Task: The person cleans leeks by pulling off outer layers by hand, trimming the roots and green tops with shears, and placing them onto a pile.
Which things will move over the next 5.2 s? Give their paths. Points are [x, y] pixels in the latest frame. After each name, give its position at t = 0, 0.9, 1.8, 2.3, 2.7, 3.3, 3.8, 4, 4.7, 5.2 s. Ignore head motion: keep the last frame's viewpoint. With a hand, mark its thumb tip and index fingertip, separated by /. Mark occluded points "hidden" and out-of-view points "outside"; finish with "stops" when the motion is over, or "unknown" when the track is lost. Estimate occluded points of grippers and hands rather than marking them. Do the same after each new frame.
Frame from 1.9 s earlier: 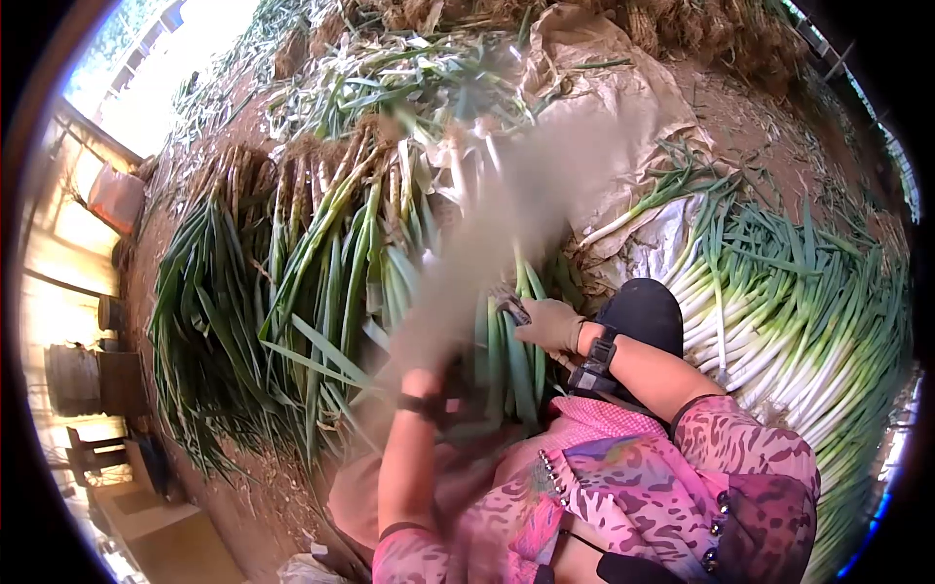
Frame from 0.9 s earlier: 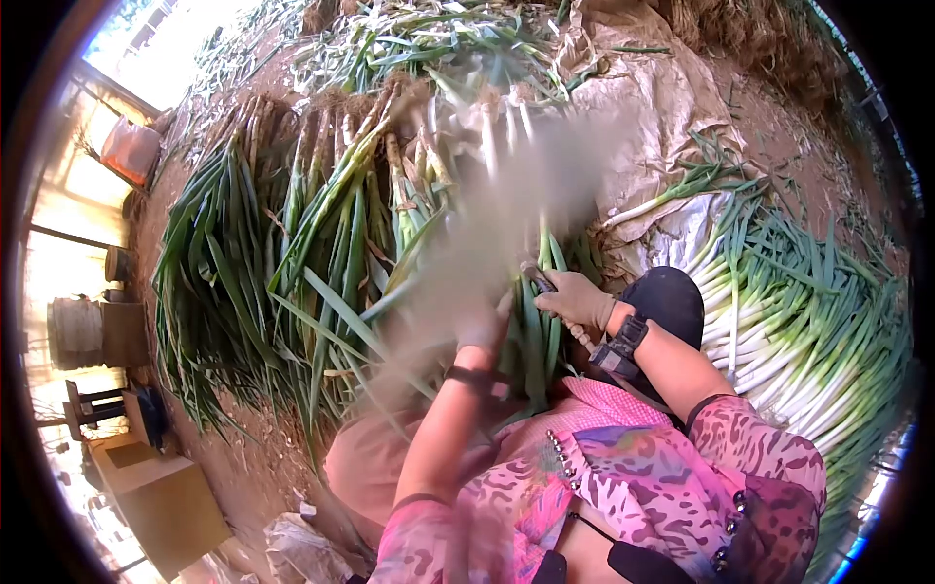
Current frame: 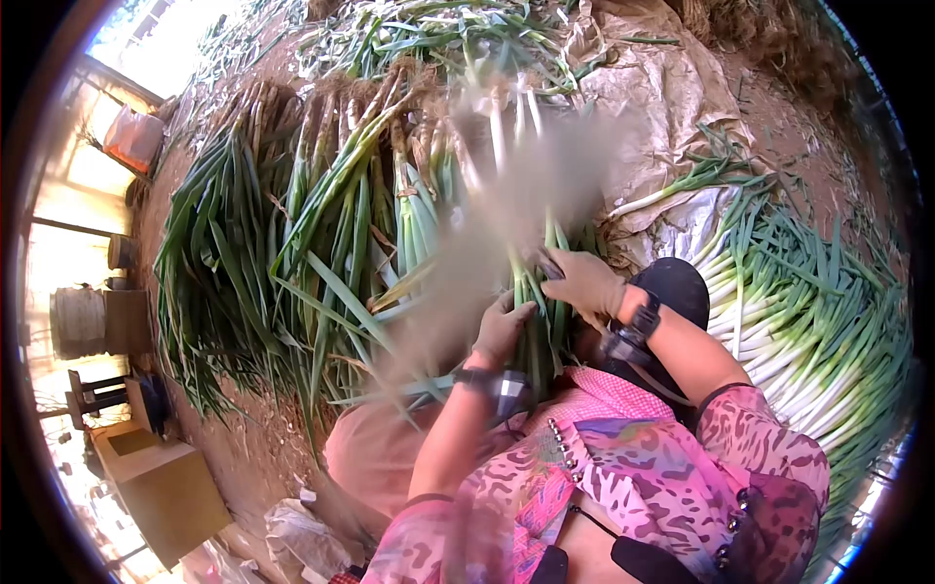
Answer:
metal air gun with hose: [546, 263] [549, 238] [532, 250] [540, 254] [544, 291] [549, 294] [553, 297] [550, 287] [546, 272] [543, 260]
leek with green leaves: [413, 219] [413, 219] [409, 209] [478, 251] [493, 260] [506, 264] [506, 265] [505, 266] [516, 266] hidden
left hand: [530, 303]/[532, 290] [551, 319]/[557, 313] [434, 226]/[398, 227] [506, 284]/[494, 281] [525, 287]/[501, 291] [534, 306]/[499, 292] [540, 284]/[511, 273] [546, 276]/[510, 267] [521, 289]/[530, 274] [479, 282]/[483, 259]
right hand: [546, 288]/[551, 266] [545, 252]/[557, 236] [536, 278]/[550, 258] [541, 275]/[544, 263] [551, 320]/[555, 290] [503, 231]/[513, 221] [568, 332]/[577, 309] [553, 310]/[563, 289] [509, 216]/[518, 208] [545, 287]/[549, 275]

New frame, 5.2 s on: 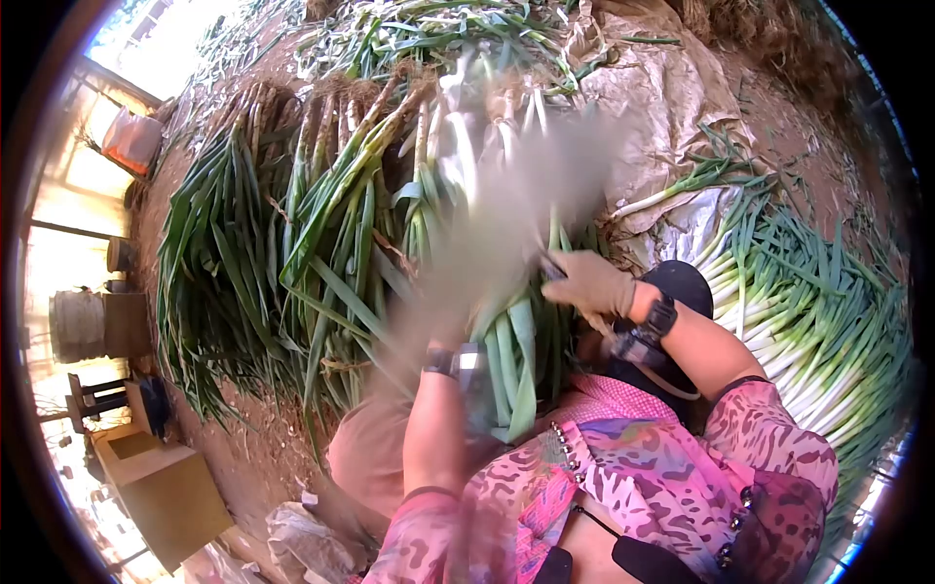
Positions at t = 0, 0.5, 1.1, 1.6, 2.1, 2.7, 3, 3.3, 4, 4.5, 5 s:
metal air gun with hose: [548, 264] [546, 262] [548, 251] [530, 249] [521, 239] [510, 228] [519, 236] [519, 249] [518, 281] [524, 295] [521, 295]
leek with green leaves: [435, 226] [485, 231] [482, 234] [488, 242] [498, 260] [484, 262] [498, 262] [498, 263] hidden hidden hidden
leek with green leaves: hidden hidden hidden hidden hidden hidden [423, 224] [423, 224] [443, 232] [467, 241] [479, 255]
left hand: [482, 286]/[486, 262] [533, 272]/[517, 256] [509, 254]/[477, 247] [519, 265]/[495, 273] [514, 288]/[501, 295] [490, 282]/[479, 281] [506, 277]/[502, 275] [506, 295]/[498, 292] [469, 265]/[462, 259] [484, 273]/[469, 275] [503, 280]/[487, 284]
right hand: [550, 291]/[554, 280] [547, 282]/[555, 264] [545, 271]/[552, 258] [524, 266]/[535, 245] [504, 230]/[513, 217] [510, 242]/[515, 225] [521, 254]/[528, 232] [505, 212]/[514, 200] [516, 301]/[527, 281] [532, 323]/[542, 302] [492, 242]/[502, 226]

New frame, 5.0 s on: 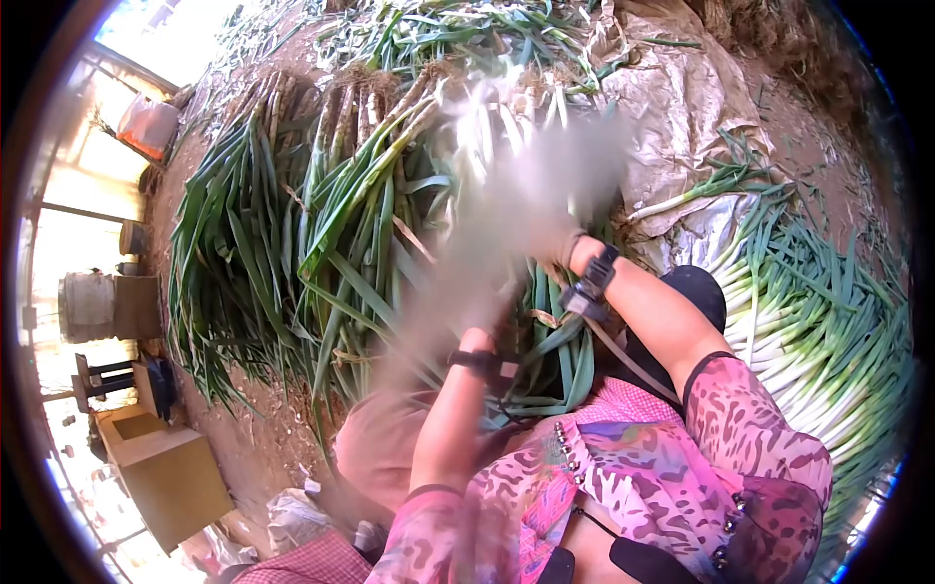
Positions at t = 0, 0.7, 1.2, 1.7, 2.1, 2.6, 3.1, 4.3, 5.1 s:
metal air gun with hose: [537, 293] [532, 292] [534, 266] [535, 243] [536, 252] [541, 281] hidden [560, 315] [556, 318]
leek with green leaves: [497, 251] [486, 256] [522, 266] [520, 262] [520, 262] hidden hidden hidden hidden
leek with green leaves: hidden [378, 162] [378, 162] [378, 162] [403, 175] [487, 224] [498, 253] [488, 253] [490, 262]
left hand: [520, 278]/[503, 281] [481, 273]/[491, 280] [533, 295]/[526, 306] [440, 221]/[425, 217] [403, 222]/[383, 215] [506, 262]/[498, 258] [488, 275]/[498, 285] [498, 284]/[499, 284] [504, 293]/[504, 294]
right hand: [510, 239]/[520, 224] [539, 321]/[543, 297] [511, 218]/[521, 212] [537, 262]/[549, 241] [537, 272]/[548, 255] [542, 304]/[549, 283] [514, 249]/[524, 234] [577, 349]/[581, 308] [576, 354]/[580, 319]

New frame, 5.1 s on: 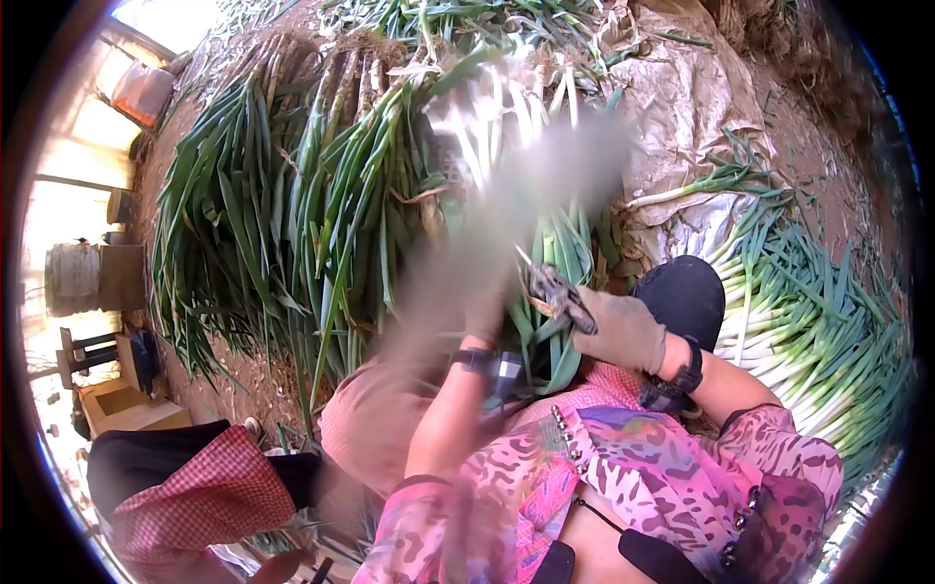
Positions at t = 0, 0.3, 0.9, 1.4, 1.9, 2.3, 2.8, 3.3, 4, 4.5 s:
metal air gun with hose: [560, 296] [554, 281] [544, 253] [536, 232] [546, 235] [540, 257] [551, 282] [553, 288] [555, 298] hidden
leek with green leaves: [494, 234] [509, 250] [511, 252] hidden hidden hidden hidden hidden hidden hidden
leek with green leaves: [389, 126] [389, 126] [389, 126] [387, 121] [454, 192] [455, 196] [468, 207] [472, 209] [476, 223] [488, 233]
left hand: [503, 269]/[502, 269] [514, 275]/[517, 279] [518, 276]/[524, 280] [396, 166]/[365, 153] [507, 291]/[478, 277] [492, 230]/[467, 224] [517, 236]/[502, 245] [510, 254]/[497, 254] [515, 251]/[486, 236] [519, 262]/[494, 254]
right hand: [578, 334]/[584, 299] [526, 227]/[531, 204] [516, 235]/[528, 221] [547, 270]/[560, 248] [554, 269]/[564, 252] [549, 293]/[552, 269] [569, 318]/[573, 292] [499, 202]/[514, 208] [575, 340]/[583, 313] [498, 215]/[504, 203]

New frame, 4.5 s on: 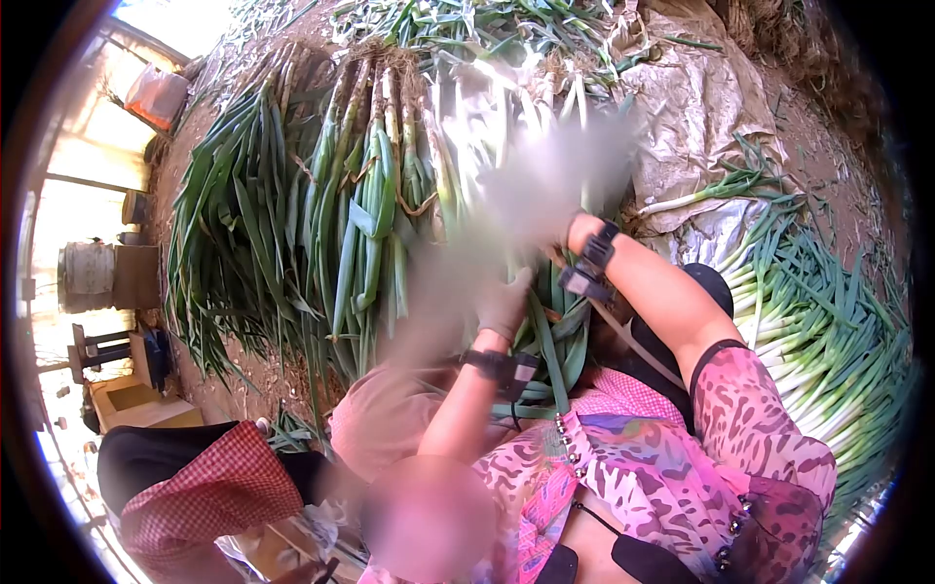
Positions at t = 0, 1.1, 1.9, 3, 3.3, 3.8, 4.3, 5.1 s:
metal air gun with hose: hidden [539, 262] [519, 290] [517, 301] [516, 303] [544, 247] [567, 196] [568, 212]
bunch of peeled leeks: hidden hidden hidden hidden hidden hidden [448, 218] [374, 238]
left hand: [528, 269]/[503, 262] [483, 259]/[463, 259] [470, 261]/[463, 254] [448, 263]/[455, 269] [435, 257]/[460, 253] [461, 275]/[482, 274] [475, 251]/[452, 243] [391, 242]/[395, 235]
right hand: [507, 223]/[513, 211] [540, 287]/[549, 276] [523, 311]/[536, 291] [486, 256]/[498, 245] [520, 330]/[528, 309] [467, 207]/[476, 200] [557, 206]/[581, 202] [437, 239]/[444, 227]

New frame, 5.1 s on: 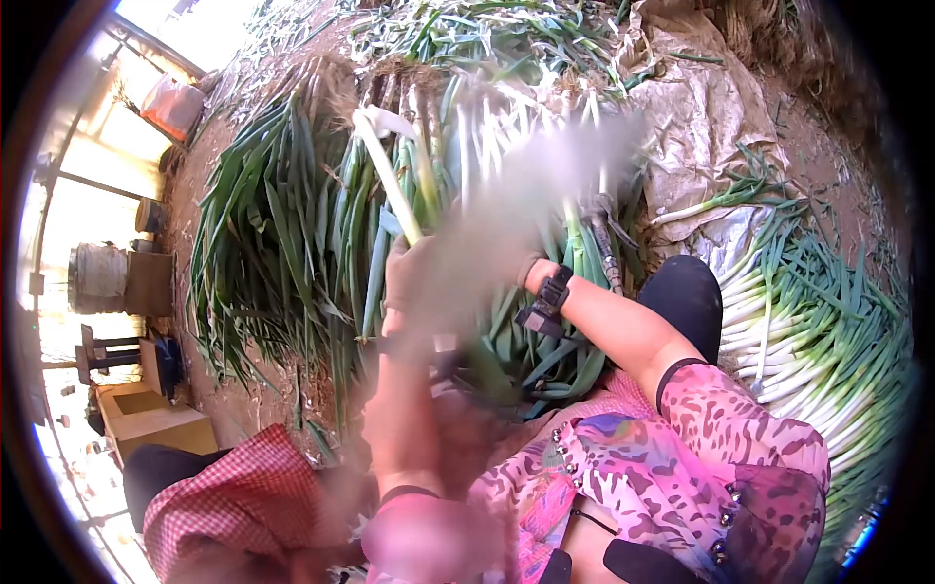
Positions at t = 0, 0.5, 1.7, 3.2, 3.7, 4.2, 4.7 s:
bunch of peeled leeks: [413, 237] [375, 240] [359, 250] [363, 236] [387, 242] [408, 232] [460, 266]
left hand: [434, 237]/[436, 233] [415, 234]/[411, 226] [381, 239]/[390, 234] [391, 220]/[399, 224] [416, 232]/[415, 217] [444, 253]/[454, 244] [474, 304]/[495, 294]
right hand: [473, 240]/[477, 230] [442, 212]/[462, 213] [452, 157]/[479, 155] [474, 180]/[486, 176] [429, 267]/[423, 237] [448, 86]/[448, 43] [536, 24]/[520, 10]

